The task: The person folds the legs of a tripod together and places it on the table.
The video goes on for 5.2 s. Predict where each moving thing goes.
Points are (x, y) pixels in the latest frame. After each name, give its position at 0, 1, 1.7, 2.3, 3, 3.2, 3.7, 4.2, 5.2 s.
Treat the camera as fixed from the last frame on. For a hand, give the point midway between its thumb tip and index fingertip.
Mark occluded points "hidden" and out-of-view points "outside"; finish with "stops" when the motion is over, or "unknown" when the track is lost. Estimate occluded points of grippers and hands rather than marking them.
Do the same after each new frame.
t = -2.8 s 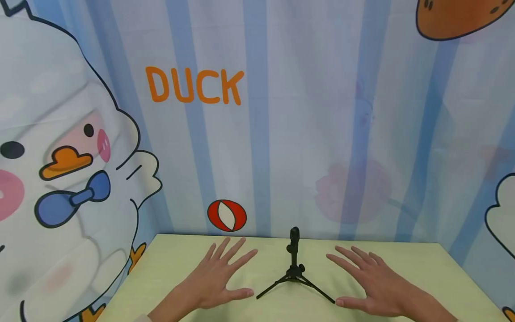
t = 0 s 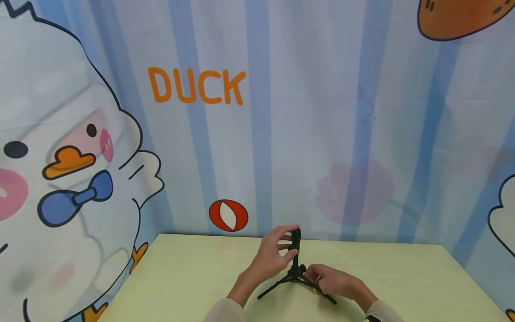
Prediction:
right hand: (310, 275) (313, 275) (309, 271) (311, 274) (309, 272) (308, 270) (304, 271) (304, 270) (299, 270)

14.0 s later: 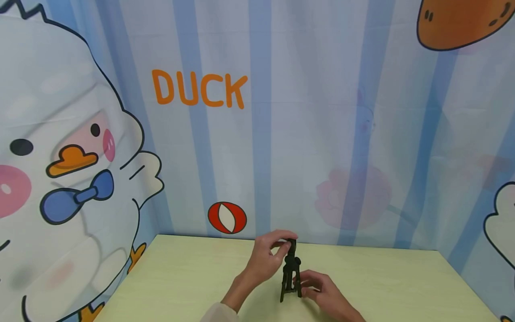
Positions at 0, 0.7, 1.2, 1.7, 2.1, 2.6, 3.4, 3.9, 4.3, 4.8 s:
black mini tripod: (291, 267) (290, 269) (290, 269) (289, 268) (288, 267) (287, 267) (286, 279) stops
left hand: (292, 234) (292, 236) (291, 237) (290, 237) (281, 238) (265, 249) (258, 269) stops
right hand: (293, 273) (292, 278) (289, 275) (281, 273) (287, 274) (302, 271) (308, 272) stops

